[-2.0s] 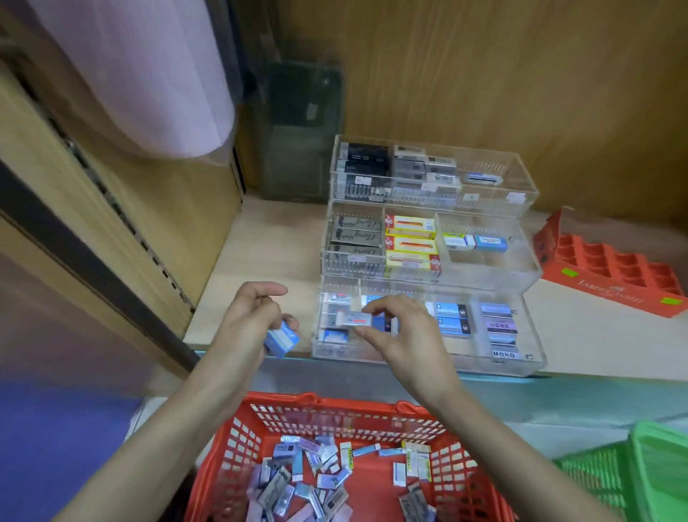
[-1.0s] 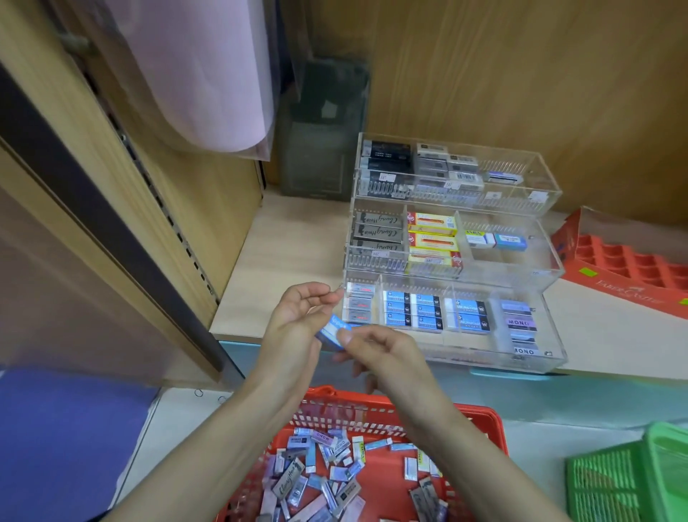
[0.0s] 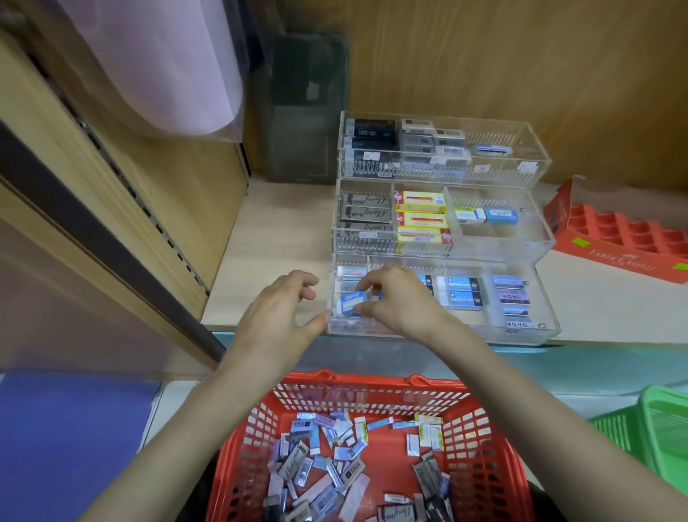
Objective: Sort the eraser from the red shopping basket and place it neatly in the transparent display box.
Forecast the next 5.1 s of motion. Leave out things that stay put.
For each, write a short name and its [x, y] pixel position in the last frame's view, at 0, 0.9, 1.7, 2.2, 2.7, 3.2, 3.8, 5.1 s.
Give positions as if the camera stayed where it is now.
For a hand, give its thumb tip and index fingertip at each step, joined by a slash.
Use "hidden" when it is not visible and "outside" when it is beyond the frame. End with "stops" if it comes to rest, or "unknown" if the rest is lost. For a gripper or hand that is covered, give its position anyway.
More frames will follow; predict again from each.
grey Chung Hwa eraser: hidden [390, 502] [390, 502] [381, 479] [382, 471] [381, 489] [412, 456] [437, 368]
dark navy soft eraser: hidden hidden hidden hidden hidden hidden [394, 431] [427, 391]
long pink eraser: hidden [320, 479] [320, 479] [320, 479] [323, 474] [332, 465] [344, 395] [337, 381]
left hand: [328, 308]/[318, 275] [326, 446]/[324, 427] outside/[312, 470] [337, 492]/[318, 457] [333, 473]/[320, 450] [343, 469]/[332, 476] [387, 436]/[391, 386] [399, 389]/[395, 370]
right hand: [353, 305]/[355, 287] [373, 382]/[369, 372] outside/[425, 488] [377, 496]/[400, 463] [375, 476]/[388, 462] [377, 490]/[385, 467] [410, 465]/[395, 433] [445, 379]/[424, 349]

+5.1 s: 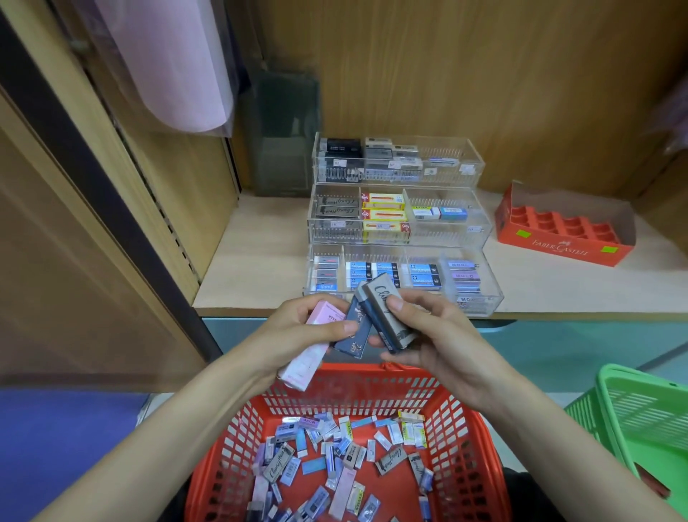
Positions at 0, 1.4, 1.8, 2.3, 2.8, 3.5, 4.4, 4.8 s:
grey Chung Hwa eraser: [387, 307] [404, 280] [391, 263] [341, 183] [334, 214] stops
dark navy soft eraser: [378, 323] [358, 288] [333, 245] [285, 218] [286, 225] [312, 227] [345, 142] [339, 155]
dark navy soft eraser: [354, 328] [341, 311] [317, 265] [272, 229] [273, 236] [295, 237] [298, 199] [294, 194]
long pink eraser: [312, 346] [299, 324] [280, 289] [241, 264] [244, 270] [266, 270] [282, 248] [279, 243]
left hand: [358, 327]/[355, 314] [331, 286]/[327, 295] [307, 248]/[308, 256] [263, 223]/[268, 227] [264, 230]/[269, 234] [295, 229]/[296, 236] [300, 211]/[299, 216] [297, 207]/[297, 211]
right hand: [388, 305]/[378, 296] [396, 300]/[405, 272] [389, 276]/[397, 255] [346, 185]/[357, 159] [334, 208]/[329, 211] [322, 234]/[322, 218] [349, 140]/[354, 135] [345, 149]/[347, 146]

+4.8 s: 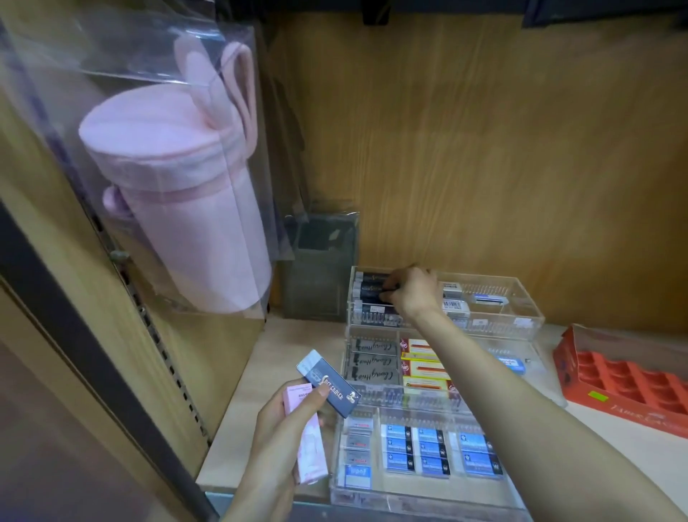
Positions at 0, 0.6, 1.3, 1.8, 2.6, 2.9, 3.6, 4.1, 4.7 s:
dark navy soft eraser: [329, 383] [342, 383] [354, 374] [384, 294] [378, 298] stops
long pink eraser: [306, 433] [321, 438] [318, 412] [311, 408] [315, 388] [324, 378] [397, 428] [623, 466] [582, 452]
beige eraser with black logo: hidden hidden hidden hidden [300, 400] [308, 398] [397, 433] [470, 461] [499, 485]
left hand: [330, 385]/[330, 388] [341, 388]/[344, 381] [341, 362]/[345, 365] [316, 356]/[318, 380] [293, 357]/[299, 364] [303, 352]/[311, 351] [372, 420]/[381, 404] [503, 482]/[511, 441] [508, 463]/[511, 501]
right hand: [382, 287]/[384, 282] [342, 420]/[347, 378] [376, 399]/[376, 371] [397, 309]/[398, 284] [393, 298]/[386, 293] [385, 300]/[367, 300] [417, 466]/[408, 436] [632, 494]/[646, 477] [583, 500]/[575, 460]

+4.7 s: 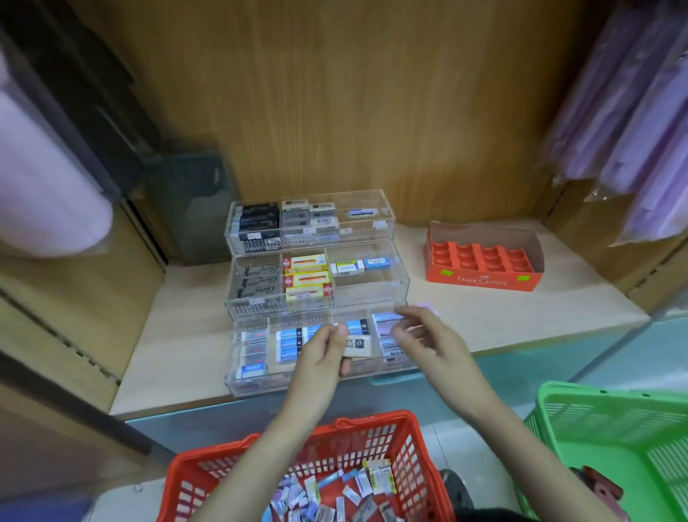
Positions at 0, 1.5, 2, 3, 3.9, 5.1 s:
beige eraser with black logo: [356, 346] [295, 211] stops
left hand: [345, 323]/[348, 348] [275, 289]/[270, 272] outside/[241, 517] [288, 516]/[276, 480] outside/[277, 514] [280, 433]/[272, 442]
right hand: [389, 331]/[389, 309] [318, 231]/[320, 228] [337, 518]/[333, 494] outside/[309, 490] outside/[313, 491] [284, 448]/[271, 409]

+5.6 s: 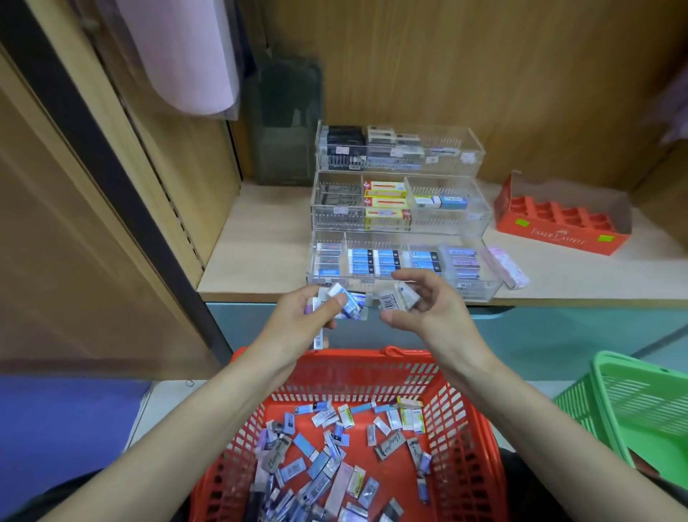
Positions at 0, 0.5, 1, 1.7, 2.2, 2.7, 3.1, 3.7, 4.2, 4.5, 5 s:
beige eraser with black logo: [391, 297] [403, 283] [395, 278] [384, 275] [397, 233] [387, 133] [382, 139] stops
white and deep blue eraser: [409, 294] [427, 316] [427, 310] [430, 289] [446, 244] [436, 208] [429, 181] [419, 143] [413, 224] [401, 219] [426, 243]
small blue eraser with black band: [345, 300] [340, 290] [338, 283] [341, 273] [357, 222] [347, 161] [337, 163] [353, 162] [332, 216] [331, 220] [326, 227]
blue and white striped erasers: [357, 308] [352, 298] [351, 289] [353, 278] [368, 219] [358, 157] [349, 160] [367, 158] [346, 210] [341, 213] [338, 221]
white eraser with barcode: [318, 328] [313, 320] [314, 318] [319, 313] [335, 259] [327, 194] [320, 199] [332, 202] [311, 257] [310, 262] [308, 266]
left hand: [345, 294]/[346, 303] [340, 282]/[347, 285] [337, 274]/[342, 279] [339, 265]/[346, 271] [355, 212]/[361, 226] [344, 153]/[350, 161] [333, 157]/[341, 167] [350, 153]/[358, 162] [329, 209]/[338, 221] [328, 214]/[333, 226] [323, 219]/[331, 229]
right hand: [377, 314]/[388, 276] [392, 283]/[406, 304] [394, 303]/[378, 262] [390, 284]/[394, 262] [402, 248]/[405, 232] [394, 132]/[403, 128] [378, 145]/[402, 143] [408, 164]/[411, 142] [404, 244]/[412, 226] [396, 238]/[402, 213] [427, 249]/[431, 239]

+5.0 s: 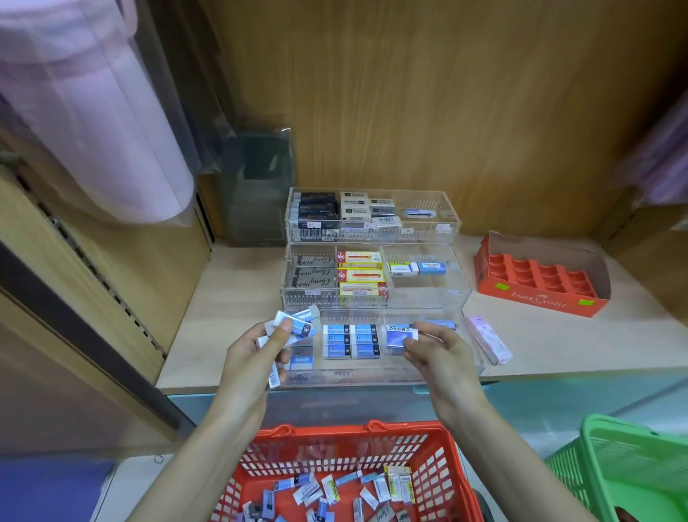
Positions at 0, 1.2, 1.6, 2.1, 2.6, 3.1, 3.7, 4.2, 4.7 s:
white and deep blue eraser: [401, 337] [293, 360] [293, 360] [294, 360] [294, 361] [294, 361] hidden hidden hidden
small blue eraser with black band: [294, 325] [262, 323] [285, 345] [331, 334] [359, 347] [339, 360] hidden hidden [342, 349]
blue and white striped erasers: [306, 317] [271, 322] [292, 338] [310, 352] [287, 340] [282, 337] [323, 351] [346, 343] [437, 199]
white eraser with barcode: [273, 373] [240, 375] [253, 386] [276, 387] [259, 379] [254, 378] [287, 389] [305, 381] [362, 237]
left hand: [289, 318]/[299, 327] [255, 317]/[263, 323] [281, 342]/[291, 342] [297, 333]/[311, 346] [278, 333]/[286, 336] [271, 331]/[281, 337] [312, 343]/[322, 348] [333, 337]/[330, 359] [385, 207]/[387, 211]
right hand: [404, 338]/[408, 325] [294, 350]/[300, 345] [291, 351]/[289, 314] [331, 344]/[330, 326] [359, 347]/[359, 332] [343, 361]/[348, 348] [337, 342]/[335, 343] [355, 345]/[358, 338] [442, 201]/[443, 199]

